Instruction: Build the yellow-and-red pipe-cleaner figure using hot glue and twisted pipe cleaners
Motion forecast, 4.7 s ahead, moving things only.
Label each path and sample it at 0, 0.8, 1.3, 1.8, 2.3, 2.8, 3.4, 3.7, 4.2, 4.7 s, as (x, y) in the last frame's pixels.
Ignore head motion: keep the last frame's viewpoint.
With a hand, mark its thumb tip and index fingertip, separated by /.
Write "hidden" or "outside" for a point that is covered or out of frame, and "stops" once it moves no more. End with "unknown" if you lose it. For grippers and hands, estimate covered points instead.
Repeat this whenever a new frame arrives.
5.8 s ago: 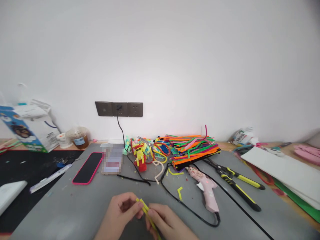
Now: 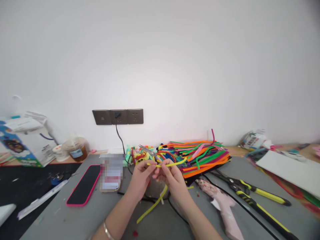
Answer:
yellow pipe cleaner piece: (169, 165) (154, 158) (161, 164) (155, 163) (155, 164) (156, 163) (156, 163) (158, 160) (160, 162) (168, 168)
left hand: (156, 165)/(156, 165) (141, 161)/(138, 163) (136, 162)/(138, 163) (139, 164)/(140, 166) (142, 168)/(143, 169) (145, 170)/(144, 171) (144, 171)/(144, 172) (145, 172)/(145, 174) (151, 171)/(147, 173) (152, 165)/(148, 170)
right hand: (162, 165)/(161, 169) (157, 164)/(155, 163) (152, 164)/(153, 166) (147, 166)/(149, 167) (148, 166)/(150, 166) (148, 166)/(150, 167) (149, 165)/(150, 166) (149, 165)/(151, 165) (155, 163)/(156, 164) (157, 166)/(158, 166)

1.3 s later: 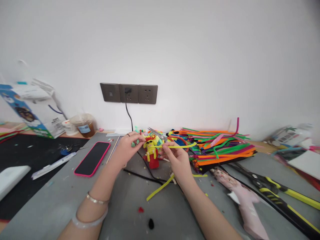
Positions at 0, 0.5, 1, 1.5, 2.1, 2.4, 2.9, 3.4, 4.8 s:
yellow pipe cleaner piece: (174, 147) (167, 145) (166, 146) (167, 146) (167, 145) (169, 143) (174, 144) (183, 151) (185, 145)
left hand: (144, 142)/(147, 143) (147, 145)/(148, 147) (151, 149)/(151, 150) (153, 152)/(152, 152) (153, 152)/(152, 154) (154, 153)/(153, 156) (163, 152)/(157, 154) (165, 146)/(158, 151) (170, 154)/(163, 155)
right hand: (163, 146)/(163, 148) (157, 147)/(159, 149) (158, 147)/(159, 148) (158, 147)/(159, 149) (160, 146)/(160, 148) (161, 145)/(161, 147) (168, 144)/(167, 146) (170, 148)/(171, 148) (173, 148)/(174, 149)

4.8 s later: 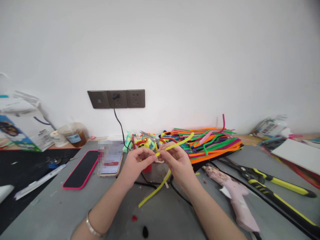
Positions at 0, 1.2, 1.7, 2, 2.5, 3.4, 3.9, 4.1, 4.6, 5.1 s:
yellow pipe cleaner piece: (173, 146) (174, 169) (174, 154) (172, 149) (172, 153) (171, 148) (172, 151) (167, 149) (162, 148) (163, 146)
left hand: (159, 157)/(154, 158) (156, 152)/(152, 158) (156, 154)/(152, 159) (162, 160)/(156, 167) (159, 156)/(155, 164) (160, 158)/(155, 164) (158, 154)/(154, 163) (161, 159)/(156, 168) (161, 161)/(156, 169) (162, 163)/(159, 164)
right hand: (161, 151)/(162, 151) (158, 156)/(158, 160) (159, 155)/(158, 157) (159, 156)/(159, 159) (159, 155)/(158, 159) (161, 155)/(162, 156) (159, 155)/(161, 157) (158, 158)/(160, 159) (158, 156)/(163, 161) (159, 153)/(163, 159)

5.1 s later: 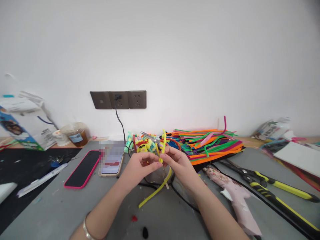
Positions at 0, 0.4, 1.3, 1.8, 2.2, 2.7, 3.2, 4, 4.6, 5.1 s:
yellow pipe cleaner piece: (163, 147) (162, 147) (163, 147) (161, 148) (162, 153) (160, 155) (162, 151) (158, 149) (164, 152) (167, 158)
left hand: (163, 163)/(160, 165) (161, 163)/(158, 166) (162, 162)/(159, 166) (162, 164)/(157, 168) (160, 164)/(160, 168) (156, 162)/(160, 166) (158, 160)/(159, 159) (159, 160)/(156, 162) (159, 157)/(158, 163) (161, 162)/(158, 165)
right hand: (160, 154)/(164, 160) (159, 155)/(163, 160) (160, 154)/(164, 160) (158, 156)/(161, 160) (159, 159)/(162, 163) (159, 162)/(160, 167) (161, 158)/(162, 160) (159, 156)/(163, 158) (160, 155)/(161, 157) (159, 158)/(161, 161)

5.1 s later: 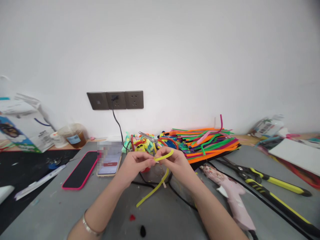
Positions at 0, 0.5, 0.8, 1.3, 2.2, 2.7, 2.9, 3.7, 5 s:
yellow pipe cleaner piece: (164, 157) (161, 149) (160, 149) (163, 150) (162, 160) (161, 165) (160, 163) (160, 156) (161, 164)
left hand: (157, 161)/(155, 164) (152, 155)/(152, 157) (154, 157)/(154, 162) (155, 157)/(154, 162) (160, 169)/(158, 172) (160, 172)/(156, 172) (158, 167)/(155, 166) (158, 160)/(154, 168) (162, 173)/(155, 180)
right hand: (155, 157)/(157, 160) (156, 154)/(157, 154) (157, 152)/(159, 157) (157, 152)/(158, 156) (161, 165)/(162, 164) (159, 171)/(161, 167) (157, 166)/(161, 165) (155, 159)/(161, 162) (157, 166)/(162, 166)

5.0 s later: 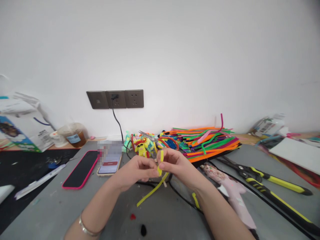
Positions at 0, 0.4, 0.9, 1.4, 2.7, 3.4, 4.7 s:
yellow pipe cleaner piece: (161, 163) (162, 156) (160, 157) (161, 158) (160, 160) (159, 155) (158, 154)
left hand: (162, 173)/(155, 179) (161, 164)/(157, 169) (160, 166)/(156, 170) (160, 167)/(159, 170) (158, 163)/(157, 161) (159, 160)/(156, 161) (158, 158)/(155, 167)
right hand: (157, 166)/(163, 165) (157, 157)/(164, 162) (156, 156)/(161, 161) (158, 158)/(164, 161) (159, 159)/(160, 165) (157, 155)/(162, 160) (156, 157)/(159, 158)

